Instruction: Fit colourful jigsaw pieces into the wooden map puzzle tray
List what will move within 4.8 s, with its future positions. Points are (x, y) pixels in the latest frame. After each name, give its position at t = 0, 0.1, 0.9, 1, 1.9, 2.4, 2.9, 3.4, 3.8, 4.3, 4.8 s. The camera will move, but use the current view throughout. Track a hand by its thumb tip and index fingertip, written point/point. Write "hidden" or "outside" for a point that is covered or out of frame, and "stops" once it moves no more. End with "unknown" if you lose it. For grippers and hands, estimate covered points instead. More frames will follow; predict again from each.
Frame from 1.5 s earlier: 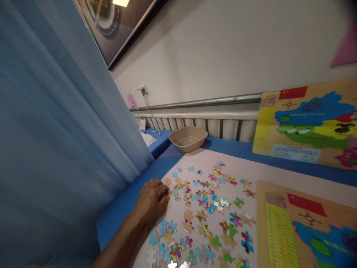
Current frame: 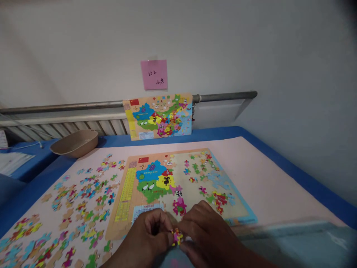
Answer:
pink and yellow jigsaw piece: (177, 236) (176, 236) (189, 193) (188, 195) stops
left hand: (177, 237)/(168, 234) (176, 235)/(168, 234) (190, 239)/(182, 214) (186, 236)/(183, 215) (192, 227)/(185, 209) (196, 228)/(185, 205) (196, 229)/(185, 206) (195, 229)/(185, 208) (196, 229)/(185, 208) (193, 228)/(184, 209) (194, 227)/(185, 208)
right hand: (184, 236)/(178, 233) (184, 235)/(177, 233) (195, 195)/(191, 193) (193, 196)/(189, 194) (193, 198)/(189, 195) (193, 199)/(189, 195) (193, 199)/(189, 196) (199, 203)/(186, 200) (195, 201)/(186, 201) (192, 200)/(192, 200) (190, 195)/(193, 199)

